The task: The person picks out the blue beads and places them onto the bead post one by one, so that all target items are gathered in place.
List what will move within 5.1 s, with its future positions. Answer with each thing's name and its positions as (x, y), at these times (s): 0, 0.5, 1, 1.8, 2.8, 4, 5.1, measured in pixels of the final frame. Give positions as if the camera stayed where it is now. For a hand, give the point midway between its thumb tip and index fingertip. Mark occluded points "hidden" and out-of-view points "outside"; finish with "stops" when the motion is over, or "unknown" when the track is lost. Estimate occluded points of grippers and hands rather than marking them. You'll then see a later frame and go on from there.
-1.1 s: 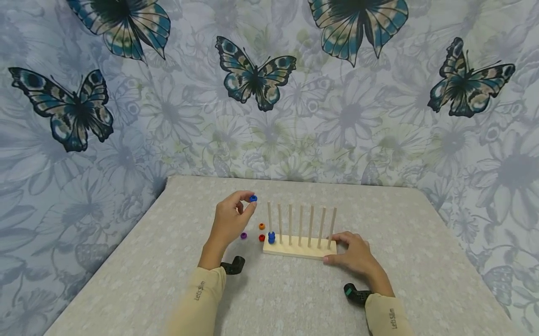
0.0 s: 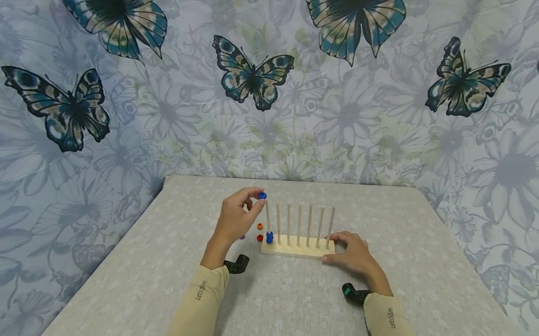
blue bead: (263, 196) (265, 199) (266, 201) (267, 203) (269, 233) stops
left hand: (257, 196) (261, 198) (262, 201) (262, 204) (245, 197) (222, 213) (226, 231)

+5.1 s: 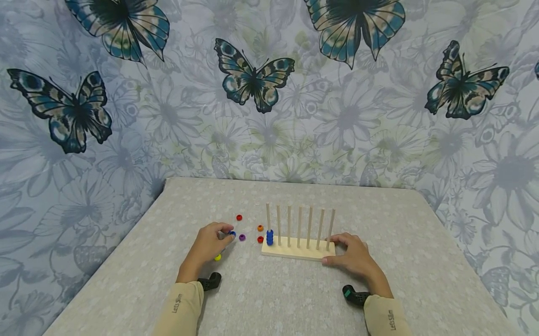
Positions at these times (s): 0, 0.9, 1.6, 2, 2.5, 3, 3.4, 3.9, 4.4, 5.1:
blue bead: (232, 234) (232, 234) (232, 234) (231, 227) (232, 218) (239, 206) (243, 198) (253, 193) (260, 195) (266, 200)
left hand: (227, 232) (228, 233) (228, 235) (226, 227) (228, 219) (234, 206) (238, 198) (248, 194) (255, 195) (261, 200)

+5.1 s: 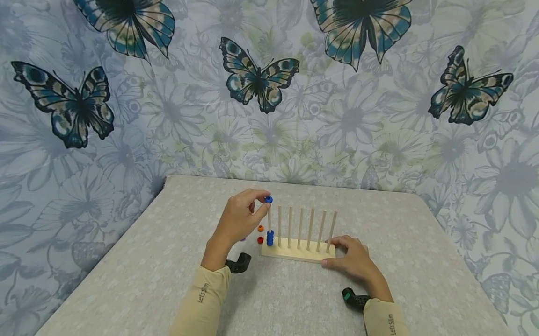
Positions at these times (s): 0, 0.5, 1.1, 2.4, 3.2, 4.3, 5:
blue bead: (269, 200) (268, 202) (268, 204) (270, 231) stops
left hand: (263, 200) (264, 203) (264, 205) (248, 193) (223, 206) (219, 224) (220, 229)

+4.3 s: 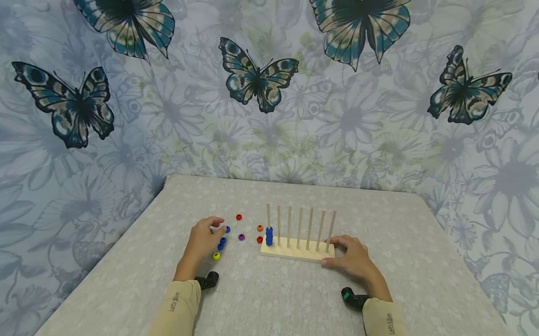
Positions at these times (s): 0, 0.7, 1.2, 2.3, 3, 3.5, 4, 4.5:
blue bead: (227, 229) (227, 229) (227, 229) (228, 229) (226, 222) (224, 211) (231, 196) (241, 192)
left hand: (219, 223) (220, 228) (221, 228) (222, 230) (220, 223) (218, 212) (226, 197) (235, 193)

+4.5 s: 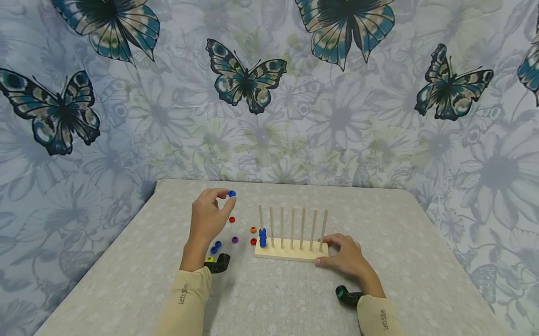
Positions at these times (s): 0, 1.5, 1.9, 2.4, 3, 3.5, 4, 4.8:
blue bead: (232, 194) (259, 202) (259, 203) (260, 205) (260, 206) (262, 228) stops
left hand: (226, 195) (253, 203) (254, 205) (254, 207) (254, 207) (253, 205) (239, 199) (215, 207)

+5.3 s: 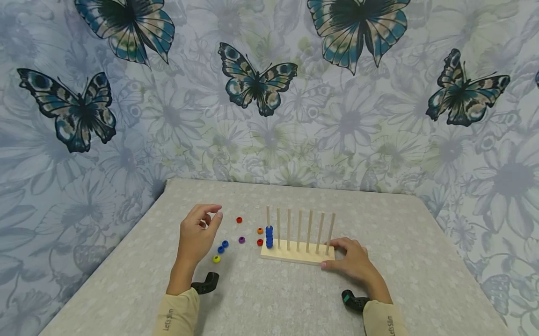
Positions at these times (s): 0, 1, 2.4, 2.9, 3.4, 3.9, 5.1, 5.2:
blue bead: (225, 244) (225, 244) (226, 243) (224, 241) (222, 232) (226, 226) (245, 191) (247, 192)
left hand: (215, 210) (218, 229) (223, 244) (222, 239) (219, 231) (223, 225) (243, 191) (245, 190)

